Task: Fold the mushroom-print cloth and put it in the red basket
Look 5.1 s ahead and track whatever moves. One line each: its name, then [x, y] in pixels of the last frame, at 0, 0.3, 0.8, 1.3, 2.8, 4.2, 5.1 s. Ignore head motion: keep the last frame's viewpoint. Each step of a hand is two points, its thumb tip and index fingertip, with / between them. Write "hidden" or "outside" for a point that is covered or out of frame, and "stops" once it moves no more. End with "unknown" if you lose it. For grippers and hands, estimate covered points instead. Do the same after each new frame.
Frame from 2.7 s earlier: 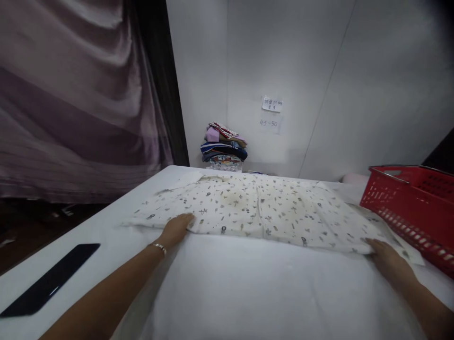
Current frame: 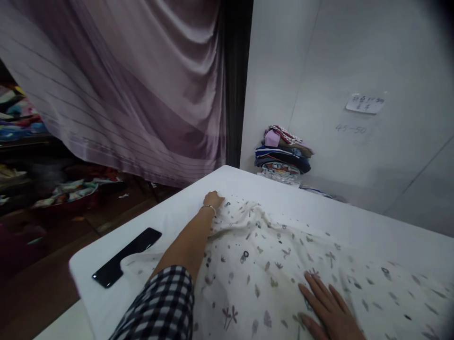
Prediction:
white mushroom-print cloth: [294, 288] [298, 290] outside outside outside outside outside
left hand: [223, 201]/[218, 197] [239, 201]/[238, 197] [276, 303]/[280, 286] [286, 308]/[286, 318] [240, 280]/[241, 278] [157, 233]/[158, 220] [203, 212]/[205, 201]
right hand: [305, 318]/[298, 286] [306, 317]/[298, 284] [293, 314]/[296, 291] [289, 326]/[281, 313] [278, 304]/[272, 295] [334, 276]/[325, 261] [342, 285]/[330, 278]

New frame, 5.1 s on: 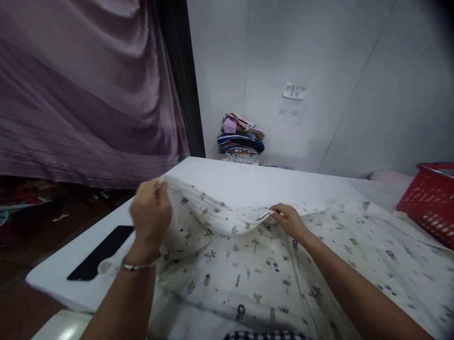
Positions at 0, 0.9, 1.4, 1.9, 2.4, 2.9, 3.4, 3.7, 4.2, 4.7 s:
white mushroom-print cloth: [292, 260] [298, 277] [298, 280] [296, 276] [295, 269] [298, 269] [299, 268] [302, 268] [298, 281] [303, 284]
left hand: [170, 187]/[170, 181] [260, 235]/[262, 230] [259, 236]/[265, 228] [256, 215]/[258, 212] [252, 209]/[253, 206] [251, 212]/[251, 208] [251, 213]/[252, 210] [240, 204]/[241, 202] [247, 211]/[256, 201] [288, 250]/[293, 238]
right hand: [274, 213]/[269, 212] [274, 230]/[267, 226] [276, 232]/[272, 229] [295, 233]/[290, 222] [316, 237]/[311, 238] [326, 225]/[323, 210] [331, 223]/[324, 220] [326, 220]/[320, 221] [299, 244]/[300, 248] [293, 250]/[292, 251]

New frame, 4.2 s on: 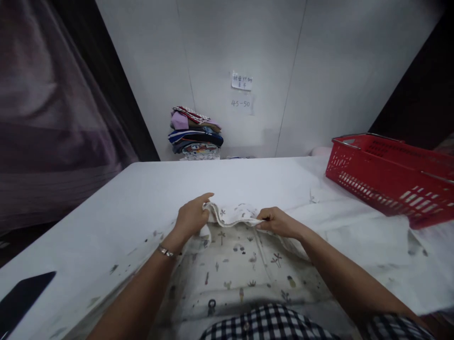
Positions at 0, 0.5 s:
left hand: [205, 211]/[214, 198] [249, 235]/[253, 222]

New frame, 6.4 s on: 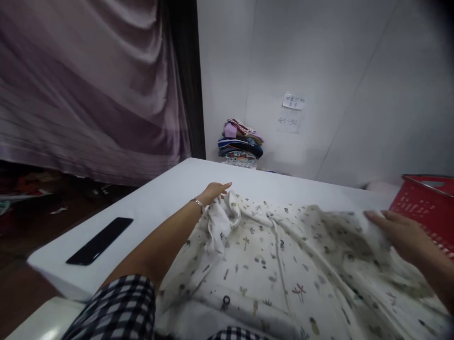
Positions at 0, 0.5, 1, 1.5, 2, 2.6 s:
white mushroom-print cloth: [280, 257] [261, 271] [275, 262] [280, 258] [294, 272] [299, 278]
left hand: [231, 185]/[225, 192] [228, 206]/[232, 212] [235, 243]/[239, 241] [242, 254]/[238, 258] [264, 283]/[261, 281] [266, 287]/[271, 277]
right hand: [367, 213]/[376, 218] [270, 252]/[274, 258] [252, 262]/[255, 265] [257, 264]/[258, 264] [267, 274]/[265, 277] [265, 297]/[263, 271]

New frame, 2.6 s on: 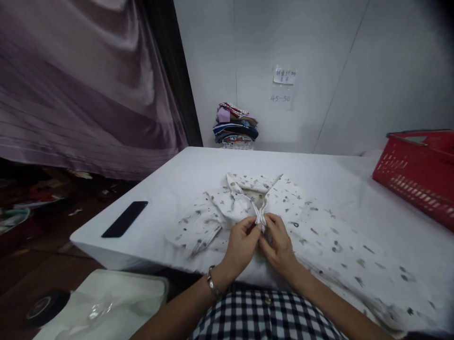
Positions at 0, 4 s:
white mushroom-print cloth: [287, 217] [268, 153]
left hand: [263, 226]/[266, 221] [192, 164]/[194, 165]

